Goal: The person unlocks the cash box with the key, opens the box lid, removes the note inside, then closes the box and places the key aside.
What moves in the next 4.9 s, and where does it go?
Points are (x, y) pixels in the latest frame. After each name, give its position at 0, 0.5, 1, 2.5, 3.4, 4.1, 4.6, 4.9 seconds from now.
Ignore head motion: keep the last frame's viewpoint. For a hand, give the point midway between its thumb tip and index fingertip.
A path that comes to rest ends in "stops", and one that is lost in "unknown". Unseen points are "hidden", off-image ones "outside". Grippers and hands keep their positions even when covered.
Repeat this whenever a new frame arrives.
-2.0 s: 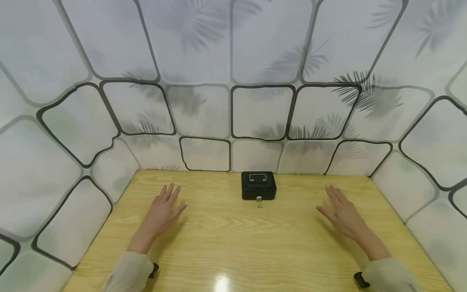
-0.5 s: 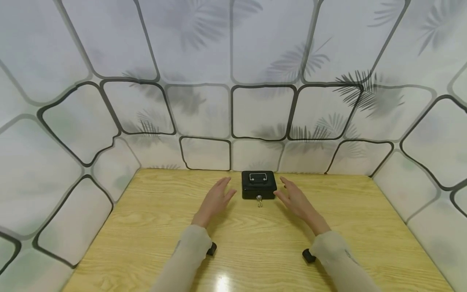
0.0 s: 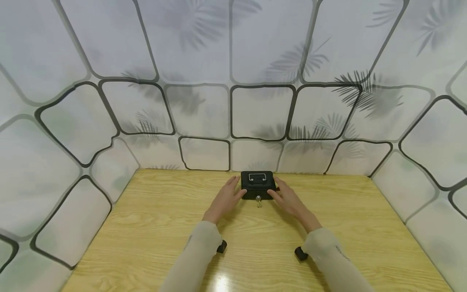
black metal cash box: (258, 185) (258, 185) (255, 188) (251, 205) (249, 214) stops
small silver keys on a ring: (258, 200) (258, 200) (255, 204) (250, 223) (249, 234) stops
left hand: (243, 182) (246, 182) (244, 185) (238, 204) (235, 213) stops
right hand: (271, 183) (269, 184) (267, 188) (263, 206) (262, 216) (264, 216) (264, 223) (255, 233)

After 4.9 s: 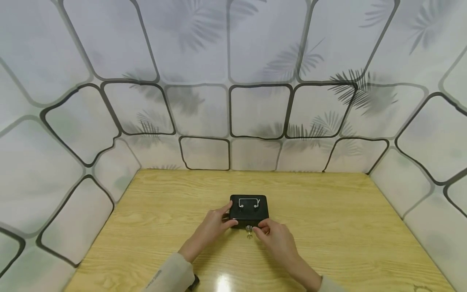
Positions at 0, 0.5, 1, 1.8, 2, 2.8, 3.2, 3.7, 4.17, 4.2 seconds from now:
right hand: (255, 229) (248, 235) (246, 236) (246, 238) (246, 238) (246, 235) (246, 236) (246, 236) (255, 234) (256, 233)

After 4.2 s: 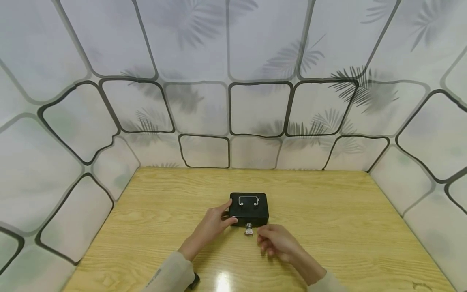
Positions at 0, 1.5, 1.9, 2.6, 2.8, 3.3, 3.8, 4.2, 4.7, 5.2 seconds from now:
left hand: (235, 208) (235, 208) (235, 208) (235, 207) (235, 206) (235, 202) (234, 196) (234, 191) (234, 185) (233, 180)
right hand: (256, 232) (264, 208) (264, 209) (265, 208) (265, 207) (265, 202) (265, 196) (265, 191) (264, 184) (265, 179)

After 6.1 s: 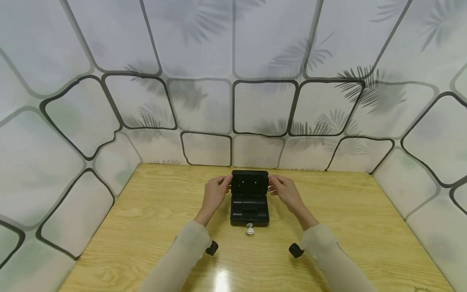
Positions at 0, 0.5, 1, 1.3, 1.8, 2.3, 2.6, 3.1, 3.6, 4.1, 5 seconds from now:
left hand: (232, 177) (232, 177) (231, 179) (230, 183) (230, 192) (232, 199) (233, 202) (233, 204) (234, 204) (234, 204) (232, 199)
right hand: (268, 177) (268, 176) (269, 178) (271, 180) (270, 192) (267, 201) (264, 204) stops

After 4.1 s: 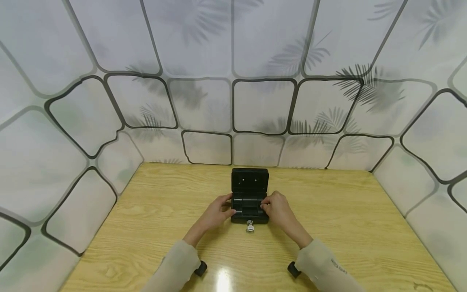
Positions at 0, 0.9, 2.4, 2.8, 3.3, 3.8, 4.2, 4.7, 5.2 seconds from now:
black plastic coin tray: (250, 206) (250, 205) (288, 196) (302, 193) (306, 187) (303, 185) (302, 182) stops
right hand: (261, 206) (263, 203) (299, 201) (314, 196) (316, 190) (313, 187) (311, 185) (310, 182) (309, 181)

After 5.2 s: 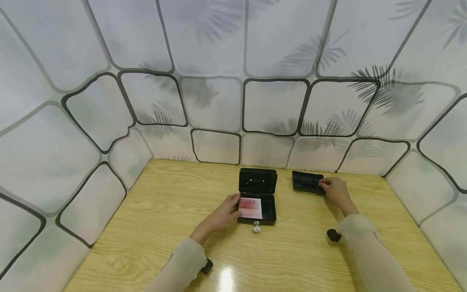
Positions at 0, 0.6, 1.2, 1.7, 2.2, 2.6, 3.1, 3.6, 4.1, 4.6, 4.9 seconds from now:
right hand: (319, 184) (320, 180) (323, 177) (316, 179) (297, 189) (281, 194) (267, 201) (262, 207) (260, 211) (259, 208) (260, 204)

